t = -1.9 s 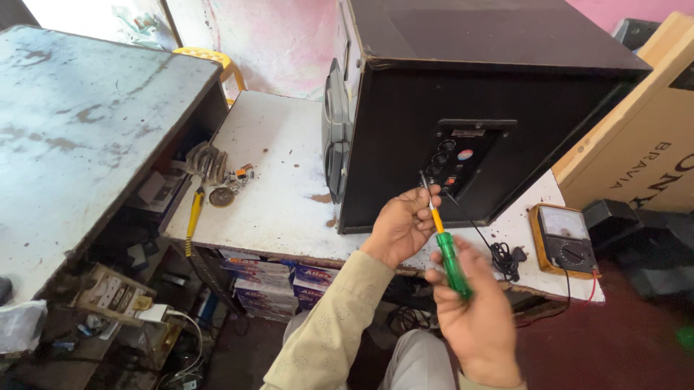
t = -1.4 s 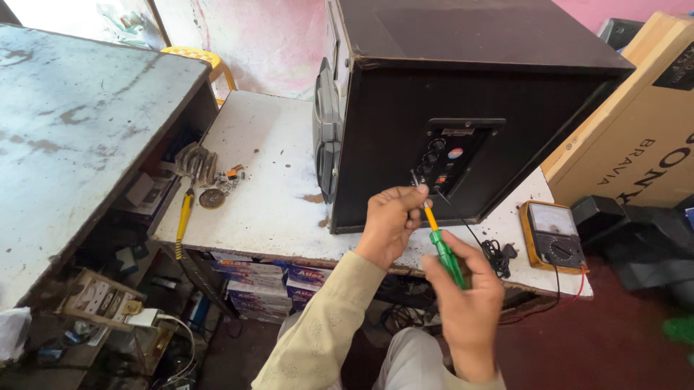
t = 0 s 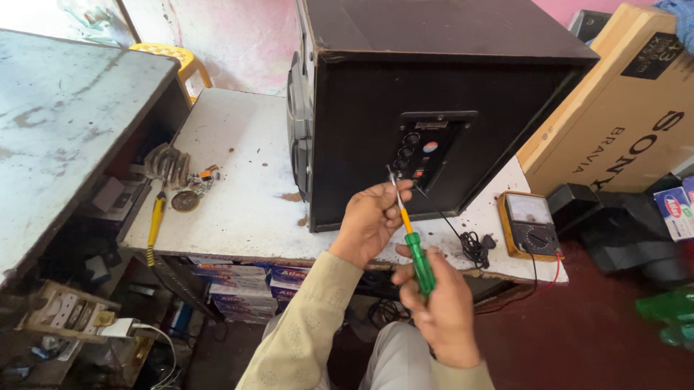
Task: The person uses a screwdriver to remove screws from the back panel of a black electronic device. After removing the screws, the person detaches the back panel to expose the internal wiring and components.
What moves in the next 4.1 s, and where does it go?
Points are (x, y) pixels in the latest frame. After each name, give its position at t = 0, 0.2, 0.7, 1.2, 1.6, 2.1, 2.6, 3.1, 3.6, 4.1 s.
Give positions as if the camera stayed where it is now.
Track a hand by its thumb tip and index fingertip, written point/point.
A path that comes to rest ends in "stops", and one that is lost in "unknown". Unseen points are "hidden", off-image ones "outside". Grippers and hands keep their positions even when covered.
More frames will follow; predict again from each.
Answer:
green-handled screwdriver: (412, 236) (414, 233) (418, 231) (431, 234) (447, 208) (425, 193) (422, 191) (418, 167) (425, 194) (428, 197)
left hand: (393, 186)/(407, 184) (390, 178)/(398, 174) (396, 166)/(395, 171) (395, 164)/(394, 169) (403, 184)/(421, 183) (404, 143)/(413, 140) (405, 141)/(413, 140) (406, 144)/(414, 144) (405, 143)/(417, 141) (412, 140)/(426, 144)
right hand: (424, 250)/(414, 242) (411, 248)/(432, 236) (414, 243)/(431, 228) (431, 251)/(444, 240) (450, 227)/(453, 204) (425, 205)/(429, 185) (429, 203)/(420, 194) (424, 198)/(430, 187) (422, 212)/(419, 203) (432, 217)/(427, 201)

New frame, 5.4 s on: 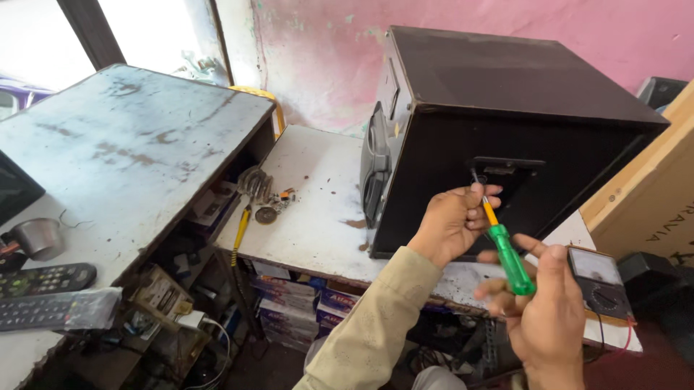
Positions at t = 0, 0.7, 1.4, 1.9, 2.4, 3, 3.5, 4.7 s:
green-handled screwdriver: (498, 232) (495, 239) (494, 239) (499, 238) (494, 240) (502, 240) (500, 241) (540, 248)
left hand: (479, 183)/(494, 188) (482, 187)/(500, 190) (480, 191)/(495, 188) (486, 189)/(497, 190) (481, 188)/(483, 195) (477, 183)/(484, 187) (476, 173)/(483, 176) (484, 169)/(496, 178)
right hand: (532, 245)/(512, 237) (514, 256)/(505, 254) (519, 258)/(500, 253) (511, 254)/(517, 246) (483, 264)/(511, 245) (501, 267)/(520, 248) (487, 252)/(525, 236) (524, 259)/(542, 260)

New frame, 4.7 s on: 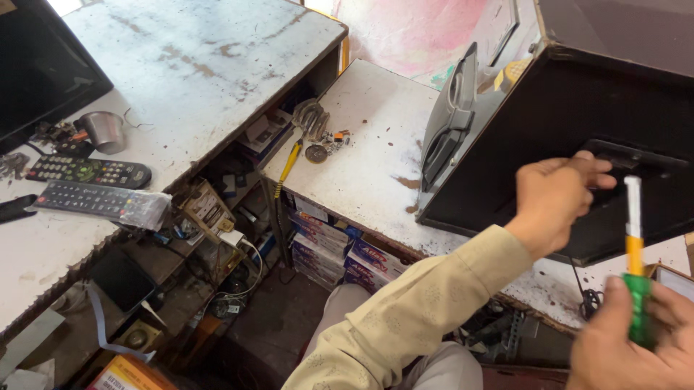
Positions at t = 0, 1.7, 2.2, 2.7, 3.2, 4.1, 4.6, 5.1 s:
green-handled screwdriver: (634, 265) hidden (449, 355) (451, 327) (377, 203) stops
black back panel with connectors: (623, 179) (623, 179) (623, 179) (623, 179) (623, 179) (623, 179) (621, 192) (636, 195)
left hand: (590, 153)/(603, 168) (334, 180)/(342, 178) (335, 183)/(344, 166) (309, 196)/(320, 173) (353, 283)/(354, 258) (521, 200)/(456, 139) (490, 204)/(450, 140) (462, 215)/(452, 160)

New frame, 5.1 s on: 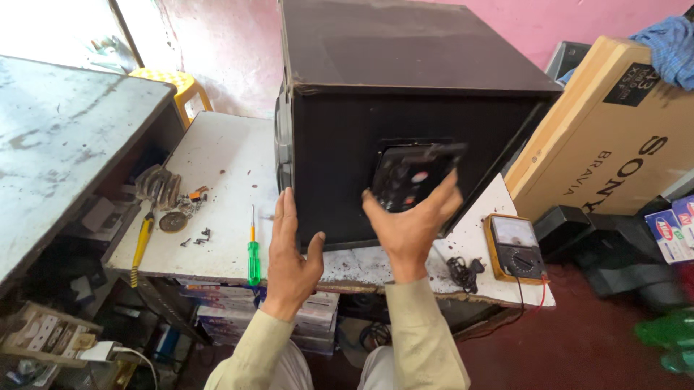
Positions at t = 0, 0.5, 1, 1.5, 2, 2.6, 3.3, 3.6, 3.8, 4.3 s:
black back panel with connectors: (416, 178) (437, 235) (421, 284) (397, 288) (359, 288) (371, 295) (368, 287) stops
left hand: (319, 234)/(288, 188) (325, 266)/(312, 231) (362, 315)/(353, 278) (347, 296)/(364, 264) (343, 307)/(344, 263) (342, 287)/(349, 263) (341, 283)/(349, 266) (342, 287)/(352, 270) (342, 292)/(352, 272) (343, 294)/(353, 273)
right hand: (372, 193)/(457, 169) (402, 247)/(469, 217) (381, 292)/(454, 269) (398, 300)/(432, 287) (406, 306)/(400, 298) (405, 206)/(393, 188) (382, 178)/(375, 163) (378, 178)/(370, 166) (384, 178)/(376, 167) (400, 152)/(392, 146)

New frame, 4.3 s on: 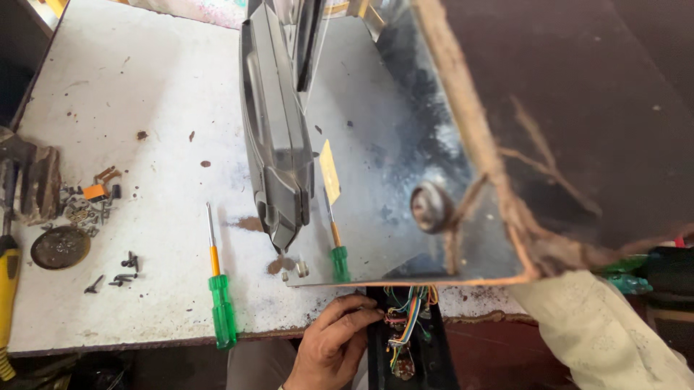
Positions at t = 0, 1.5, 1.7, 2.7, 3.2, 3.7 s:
black speaker cabinet: (477, 141) (475, 154) (469, 137) (515, 126) (424, 151) (640, 173)
black back panel with connectors: (408, 341) outside stops
left hand: (358, 334)/(376, 314) (339, 246)/(248, 171) (343, 242)/(252, 179) (326, 201)/(343, 174) (306, 193)/(282, 49) unknown
right hand: (448, 119)/(434, 107) (654, 181)/(642, 135) (649, 159)/(607, 162) outside unknown

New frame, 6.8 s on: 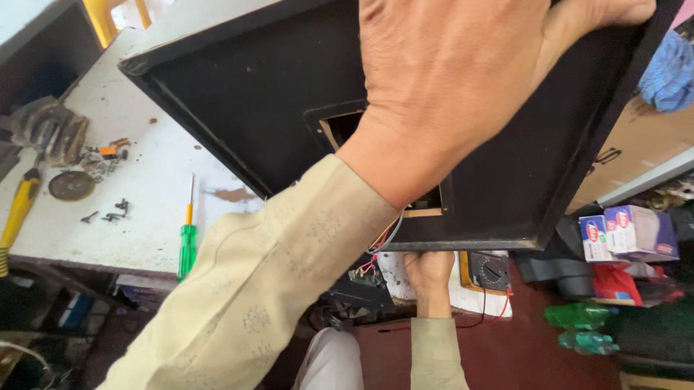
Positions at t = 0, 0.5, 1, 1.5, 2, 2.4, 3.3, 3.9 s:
black speaker cabinet: (412, 119) (407, 117) (418, 133) (381, 123) (396, 138) (375, 131) (346, 143) (346, 143)
black back panel with connectors: (363, 290) (363, 290) (363, 290) (363, 290) (363, 290) (363, 290) (363, 290) (313, 286)
left hand: (642, 3)/outside (647, 22)/outside unknown
right hand: (437, 224)/(432, 217) (446, 219)/(437, 211) (514, 232)/(495, 193) (543, 226)/(512, 177) (566, 211)/(539, 170) (533, 169)/(517, 157) (476, 240)/(481, 222) (365, 312)/(372, 282)

